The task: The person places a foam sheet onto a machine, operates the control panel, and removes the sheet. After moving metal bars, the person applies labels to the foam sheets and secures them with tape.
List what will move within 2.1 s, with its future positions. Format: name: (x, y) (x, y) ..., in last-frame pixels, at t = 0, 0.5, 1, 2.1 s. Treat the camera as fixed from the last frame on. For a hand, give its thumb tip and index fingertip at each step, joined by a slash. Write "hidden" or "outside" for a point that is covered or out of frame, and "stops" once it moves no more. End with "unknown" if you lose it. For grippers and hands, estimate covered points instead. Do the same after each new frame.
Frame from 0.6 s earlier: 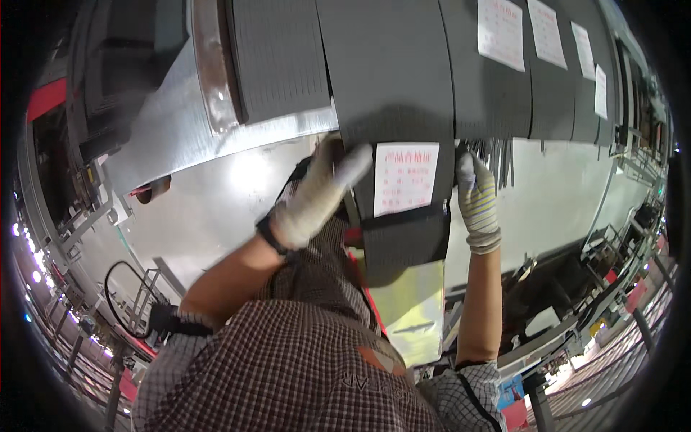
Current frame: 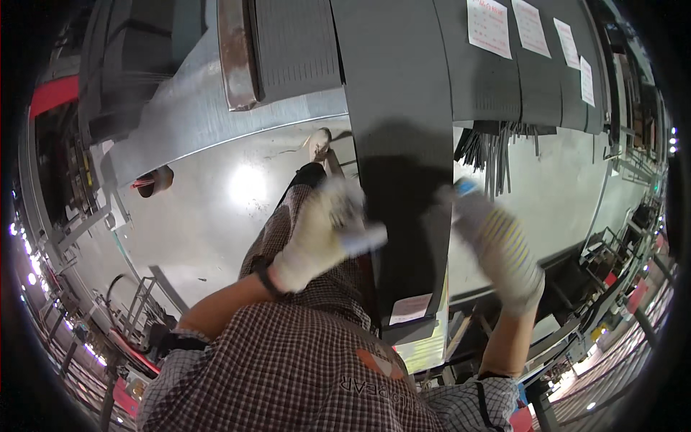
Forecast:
long dark gray foam sheet stack with label: (401, 157) (414, 144) (401, 149) (399, 159)
small tape roll with blue core: (465, 190) (473, 188) (320, 221) hidden
left hand: (379, 229)/(360, 199) (370, 191)/(368, 165) (310, 211)/(321, 200) (402, 217)/(375, 176)
right hand: (441, 227)/(444, 216) (456, 189)/(465, 169) (370, 221)/(411, 166) (440, 189)/(460, 191)

